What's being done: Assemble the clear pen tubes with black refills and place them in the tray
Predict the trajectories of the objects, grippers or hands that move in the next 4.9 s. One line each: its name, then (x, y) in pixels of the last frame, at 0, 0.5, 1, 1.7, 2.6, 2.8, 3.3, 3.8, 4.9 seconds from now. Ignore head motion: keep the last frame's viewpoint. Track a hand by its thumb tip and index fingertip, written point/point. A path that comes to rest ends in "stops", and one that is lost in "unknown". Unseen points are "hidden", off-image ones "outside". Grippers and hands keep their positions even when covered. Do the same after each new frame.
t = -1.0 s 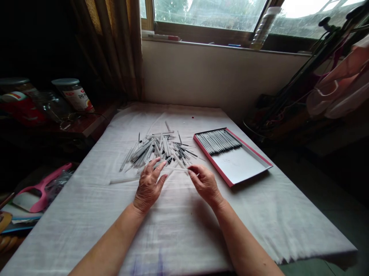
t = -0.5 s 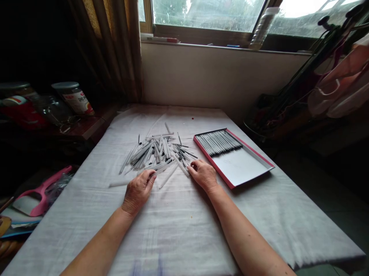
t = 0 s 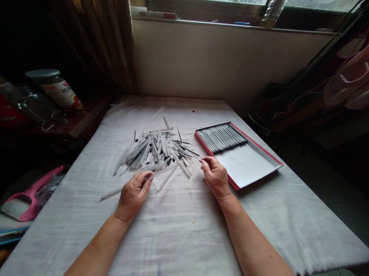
clear pen tube: (161, 172) (162, 172) (163, 175) (165, 170) (165, 173) (165, 173) (166, 172) (166, 173) (169, 174)
black pen refill: (194, 157) (198, 161) (186, 166) (168, 168) hidden hidden hidden hidden hidden
small black pen tip: hidden hidden hidden hidden hidden (183, 147) (186, 162) (186, 163) (184, 169)
right hand: (202, 160)/(201, 160) (217, 152)/(217, 154) (205, 157)/(204, 158) (186, 161)/(181, 161) (186, 148)/(185, 148) (184, 148)/(183, 148) (185, 160)/(188, 160) (185, 165)/(186, 164) (184, 171)/(181, 169)

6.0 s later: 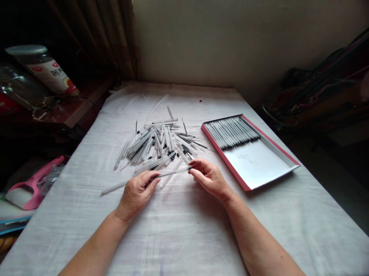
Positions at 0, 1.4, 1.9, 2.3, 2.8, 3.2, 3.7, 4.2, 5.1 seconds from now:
clear pen tube: (174, 171) (172, 171) (176, 172) (211, 144) (214, 144) (208, 155) (192, 170) (184, 175) (182, 176)
clear pen cap: hidden hidden hidden hidden (188, 133) (176, 153) (167, 168) (170, 174) (170, 176)
left hand: (157, 179)/(160, 176) (157, 177)/(157, 175) (163, 173)/(164, 170) (185, 138)/(186, 138) (190, 137)/(190, 137) (176, 155)/(176, 152) (166, 171)/(168, 168) (168, 176)/(170, 172) (169, 179)/(169, 176)
right hand: (190, 170)/(188, 168) (190, 169)/(189, 168) (191, 172)/(189, 170) (219, 152)/(216, 152) (220, 151)/(216, 150) (219, 157)/(215, 157) (206, 166)/(203, 167) (198, 174)/(192, 173) (191, 176)/(187, 179)

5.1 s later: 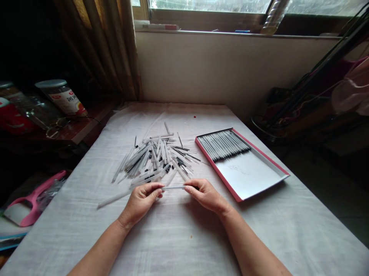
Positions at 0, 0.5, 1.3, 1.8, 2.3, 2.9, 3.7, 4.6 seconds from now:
clear pen tube: (174, 187) (224, 139) (238, 136) (240, 141) (240, 141) (240, 141) hidden hidden
clear pen cap: (164, 188) (215, 132) hidden hidden hidden hidden hidden hidden
black pen refill: hidden hidden hidden hidden (188, 157) (188, 157) (187, 170) (194, 168)
left hand: (163, 191)/(164, 188) (161, 181)/(160, 172) (164, 181)/(163, 177) (164, 182)/(164, 178) (162, 184)/(164, 180) (160, 184)/(163, 178) (151, 183)/(153, 177) (147, 179)/(149, 175)
right hand: (184, 188)/(181, 190) (232, 147)/(229, 145) (243, 139)/(242, 138) (217, 143)/(213, 142) (191, 167)/(190, 165) (194, 165)/(193, 164) (193, 179)/(193, 179) (212, 164)/(211, 164)

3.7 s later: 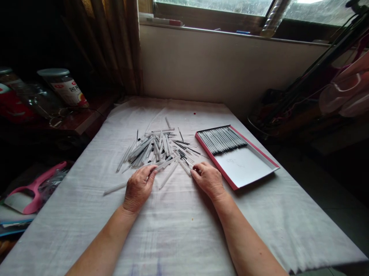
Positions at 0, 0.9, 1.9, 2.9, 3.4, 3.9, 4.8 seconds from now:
clear pen tube: (162, 166) (161, 164) (160, 165) (170, 168) (173, 169) stops
black pen refill: (188, 162) (196, 158) (165, 165) hidden hidden hidden hidden
right hand: (193, 170)/(193, 170) (213, 154)/(211, 155) (171, 167)/(173, 167) (188, 166)/(188, 164) (187, 169)/(185, 167) (189, 167)/(188, 174) (188, 170)/(187, 171)

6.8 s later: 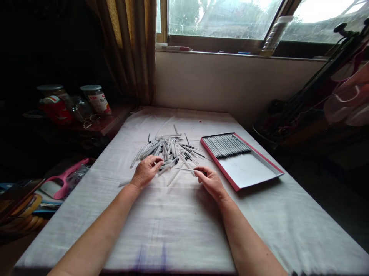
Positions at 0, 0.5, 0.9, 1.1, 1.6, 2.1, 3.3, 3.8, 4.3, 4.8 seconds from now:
clear pen tube: (188, 169) (193, 169) (195, 167) (195, 169) (185, 175) (183, 180) (240, 142) (237, 140) hidden hidden
clear pen cap: hidden (155, 155) (168, 171) (171, 176) (172, 176) (176, 180) hidden hidden hidden hidden
left hand: (162, 163)/(163, 163) (156, 163)/(157, 164) (169, 172)/(167, 171) (174, 176)/(172, 174) (175, 178)/(173, 176) (178, 181)/(177, 180) (172, 166)/(171, 167) (173, 168)/(172, 169) stops
right hand: (194, 172)/(193, 171) (197, 170)/(199, 169) (209, 163)/(203, 166) (207, 163)/(202, 166) (196, 171)/(193, 173) (190, 180)/(186, 181) (242, 146)/(242, 148) (237, 145)/(236, 143) (233, 141)/(230, 139) (229, 139)/(227, 138)

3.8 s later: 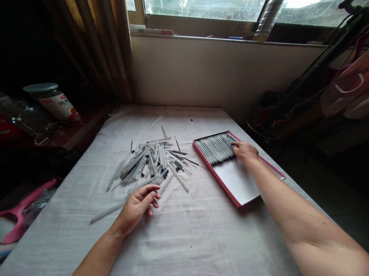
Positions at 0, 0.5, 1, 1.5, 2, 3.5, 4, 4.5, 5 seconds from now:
black pen refill: hidden hidden hidden hidden hidden (189, 174) (194, 175) (192, 174) (184, 180)
left hand: (158, 193)/(159, 189) (159, 193)/(160, 189) (157, 193)/(160, 190) (157, 193)/(160, 190) (158, 197)/(160, 192) (154, 198)/(157, 191) (151, 194)/(154, 187) (152, 196)/(155, 188) (154, 198)/(158, 191)
right hand: (233, 147)/(232, 144) (228, 142)/(224, 139) (223, 140)/(222, 139) (202, 146)/(200, 145) (183, 183)/(187, 185) (197, 173)/(195, 172) (212, 169)/(212, 166) (211, 168)/(212, 166) (195, 175)/(197, 170)

